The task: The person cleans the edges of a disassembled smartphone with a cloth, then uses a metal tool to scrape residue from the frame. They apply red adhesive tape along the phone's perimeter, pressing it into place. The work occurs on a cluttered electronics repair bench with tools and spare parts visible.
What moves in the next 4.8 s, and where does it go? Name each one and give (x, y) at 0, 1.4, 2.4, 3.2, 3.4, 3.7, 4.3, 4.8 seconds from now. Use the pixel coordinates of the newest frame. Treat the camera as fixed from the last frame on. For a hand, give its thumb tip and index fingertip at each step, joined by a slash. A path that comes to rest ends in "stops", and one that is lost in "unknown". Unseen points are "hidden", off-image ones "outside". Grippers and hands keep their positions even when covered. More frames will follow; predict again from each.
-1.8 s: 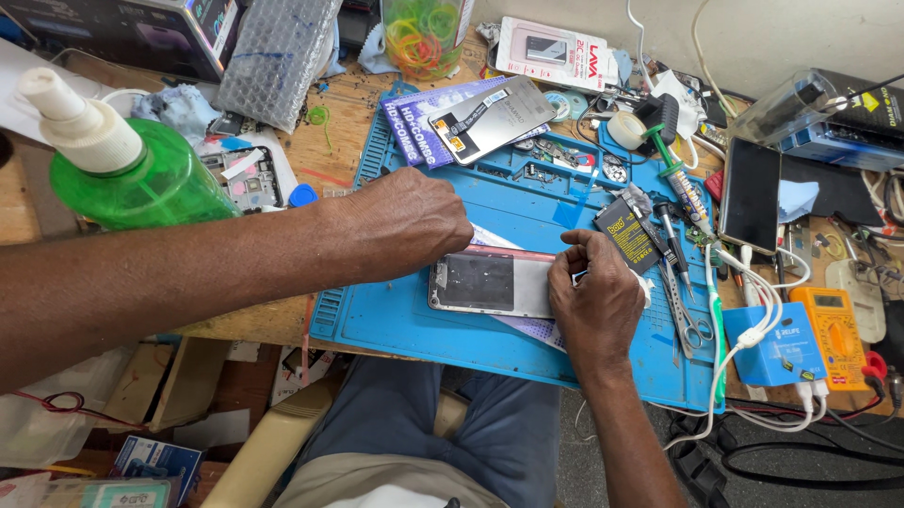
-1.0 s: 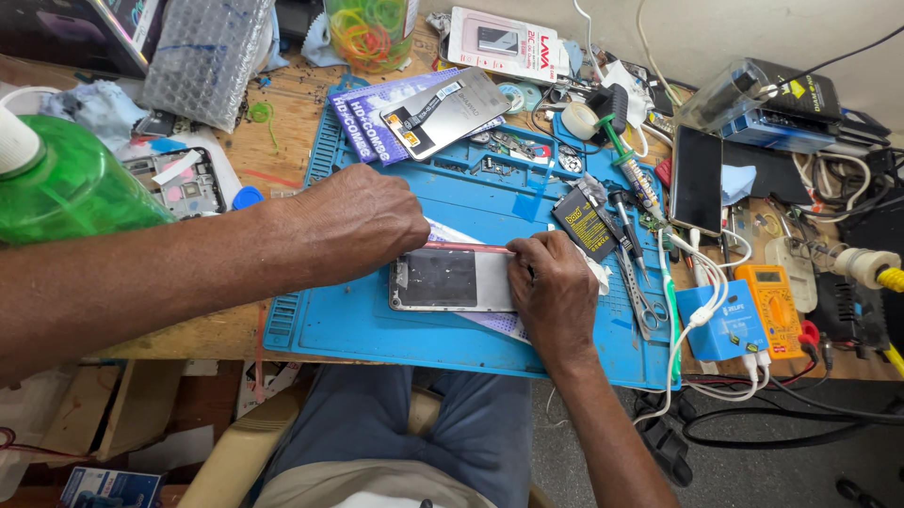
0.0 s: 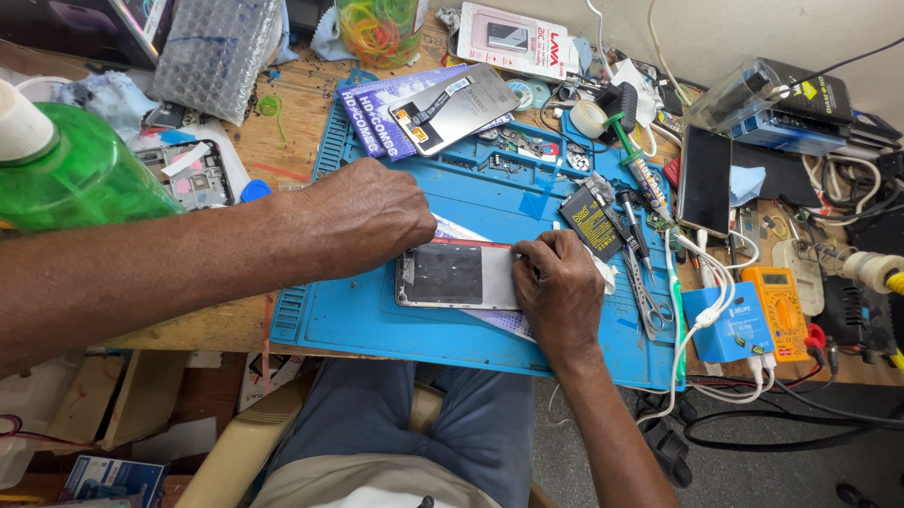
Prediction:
smartphone frame: (465, 275) (466, 279) (466, 278) (465, 273) (465, 271) (467, 268) (450, 277) (449, 294)
left hand: (403, 231)/(394, 235) (402, 237)/(395, 240) (403, 239)/(393, 242) (389, 241)/(386, 238) (386, 241)/(383, 239) (388, 240)/(383, 238) (394, 245)/(390, 240) (380, 252)/(376, 249)
right hand: (521, 258)/(519, 250) (523, 258)/(522, 253) (520, 259)/(520, 253) (520, 255)/(519, 251) (526, 255)/(526, 249) (552, 258)/(541, 238) (447, 278)/(425, 242) (431, 284)/(398, 249)

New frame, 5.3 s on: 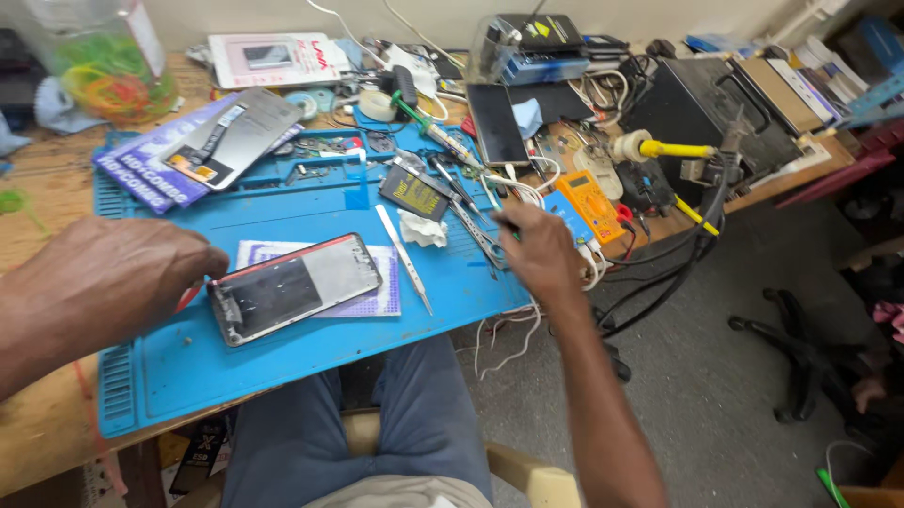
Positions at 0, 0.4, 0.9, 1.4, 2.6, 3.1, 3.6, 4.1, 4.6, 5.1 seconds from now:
smartphone frame: (294, 288) (307, 283) (283, 295) (272, 292) (231, 311) (212, 310) (225, 303) (256, 301) (238, 309) (223, 316)
roll of red adhesive tape: (188, 295) (208, 291) hidden hidden hidden (139, 298) (114, 301) (135, 302) stops
small metal scissors: (482, 240) (491, 230) (493, 236) (283, 293) (253, 287) (242, 290) (247, 287) (268, 297) (253, 295) (248, 297)
left hand: (183, 287)/(210, 280) (197, 279)/(215, 270) (190, 273)/(185, 281) (187, 266)/(189, 273) (195, 262)/(196, 260) (174, 267)/(198, 260) (159, 272)/(195, 269) (182, 271)/(198, 265) (184, 274)/(197, 277) (182, 277)/(203, 276)
right hand: (499, 228)/(493, 213) (504, 249)/(491, 214) (488, 268)/(470, 224) (291, 331)/(295, 312) (265, 329)/(281, 307) (260, 323)/(277, 297) (268, 330)/(261, 300) (288, 346)/(264, 303) (273, 338)/(280, 308) (264, 341)/(270, 307)

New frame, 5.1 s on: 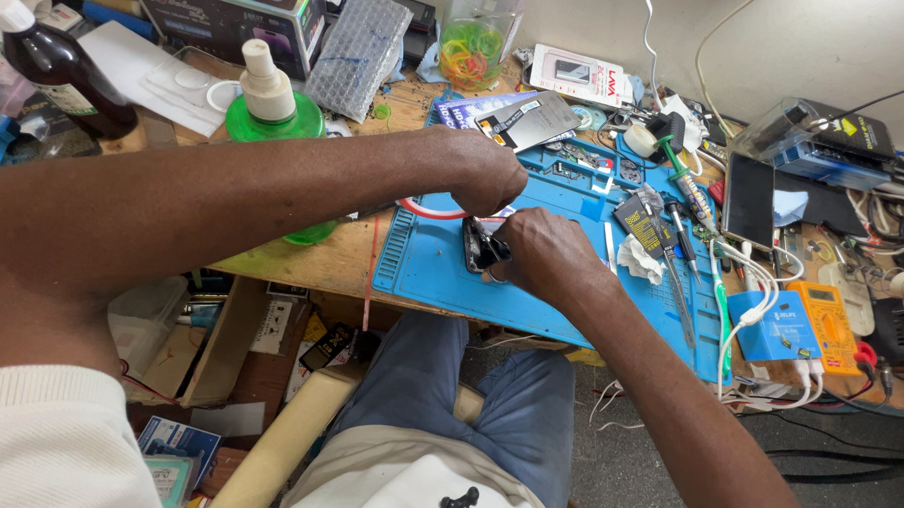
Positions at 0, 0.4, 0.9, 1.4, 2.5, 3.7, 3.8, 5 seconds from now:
smartphone frame: (484, 246) (481, 245) (500, 236) (511, 232) (527, 248) (540, 249) (540, 249) (537, 241)
roll of red adhesive tape: (432, 206) (433, 207) (420, 190) (406, 189) (438, 253) hidden hidden hidden
small metal scissors: (487, 244) (485, 244) (491, 245) (473, 256) hidden hidden hidden hidden
left hand: (475, 204)/(480, 211) (471, 203)/(476, 207) (463, 182)/(462, 189) (462, 166)/(472, 163) (456, 242)/(479, 212) (473, 228)/(485, 214) (470, 228)/(480, 217) (458, 234)/(454, 235)
right hand: (498, 281)/(513, 258) (494, 280)/(497, 254) (492, 294)/(501, 241) (469, 308)/(465, 227) (550, 288)/(547, 201) (595, 257)/(591, 260) (602, 275)/(600, 275) (576, 294)/(578, 295)

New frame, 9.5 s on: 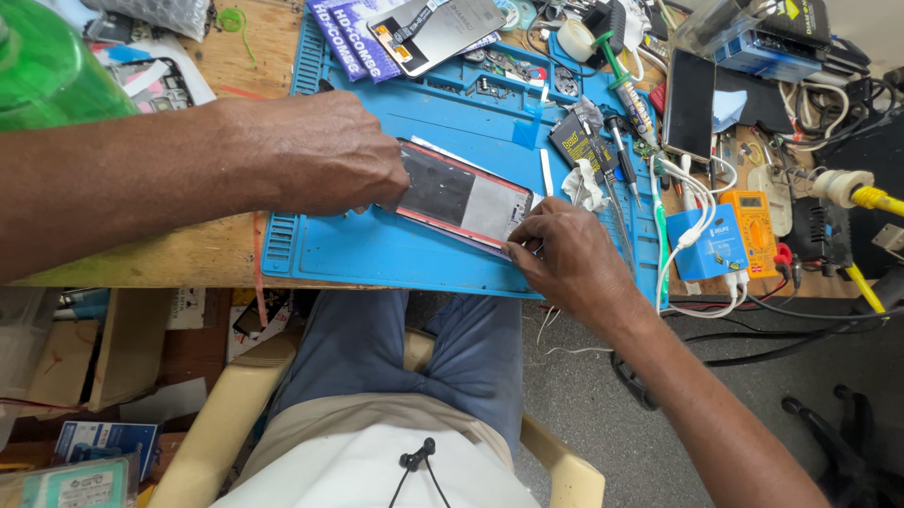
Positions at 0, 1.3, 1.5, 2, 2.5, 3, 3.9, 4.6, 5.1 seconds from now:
smartphone frame: (463, 198) (464, 196) (460, 197) (461, 195) (460, 194) (459, 196) (454, 200) (435, 185) (466, 203)
left hand: (356, 194)/(356, 187) (367, 199)/(355, 192) (367, 198)/(356, 188) (356, 192)/(350, 188) (361, 192)/(360, 189) (364, 190)/(353, 187) (365, 192)/(353, 185) (365, 201)/(379, 203) (370, 189)/(383, 188)
right hand: (510, 249)/(516, 245) (527, 233)/(526, 237) (521, 229)/(523, 237) (512, 241)/(529, 243) (508, 241)/(523, 241) (515, 244)/(527, 242) (478, 239)/(507, 223) (398, 213)/(483, 213) (509, 245)/(538, 229)

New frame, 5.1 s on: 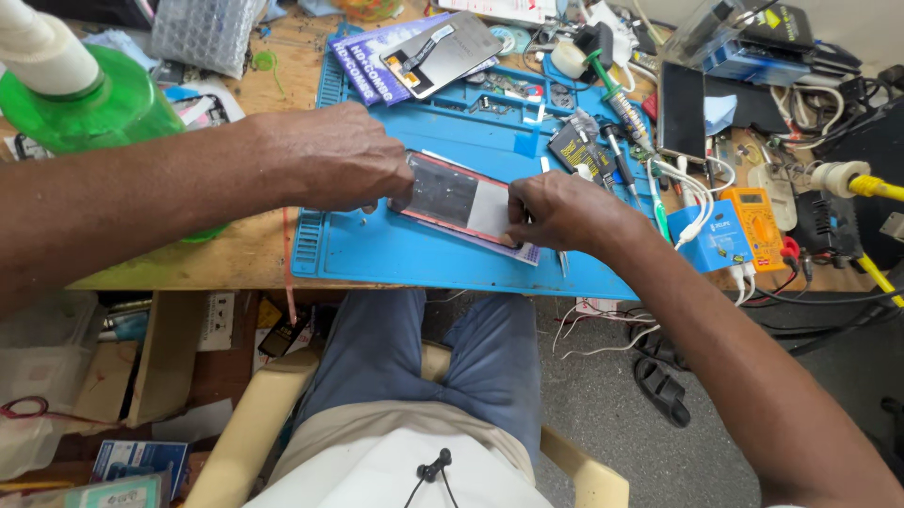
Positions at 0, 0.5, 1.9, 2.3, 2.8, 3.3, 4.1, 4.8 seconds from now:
smartphone frame: (463, 202) (472, 204) (461, 213) (458, 214) (492, 198) (504, 195) (508, 196) (485, 201)
small metal scissors: hidden hidden (603, 230) (619, 259) (650, 240) (505, 264) (452, 256) (451, 271)
flat silver tweezers: (561, 258) (559, 200) (572, 225) stops
left hand: (378, 192)/(389, 193) (377, 201)/(398, 206) (379, 224)/(374, 212) (389, 200)/(373, 197) (421, 207)/(422, 205) (454, 203)/(442, 193) (460, 217)/(457, 209) (442, 193)/(439, 194)
right hand: (506, 238)/(532, 223) (560, 245)/(569, 227) (624, 246)/(599, 205) (634, 277)/(623, 229) (645, 267)/(641, 225) (516, 305)/(497, 244) (451, 295)/(463, 254) (470, 320)/(458, 263)

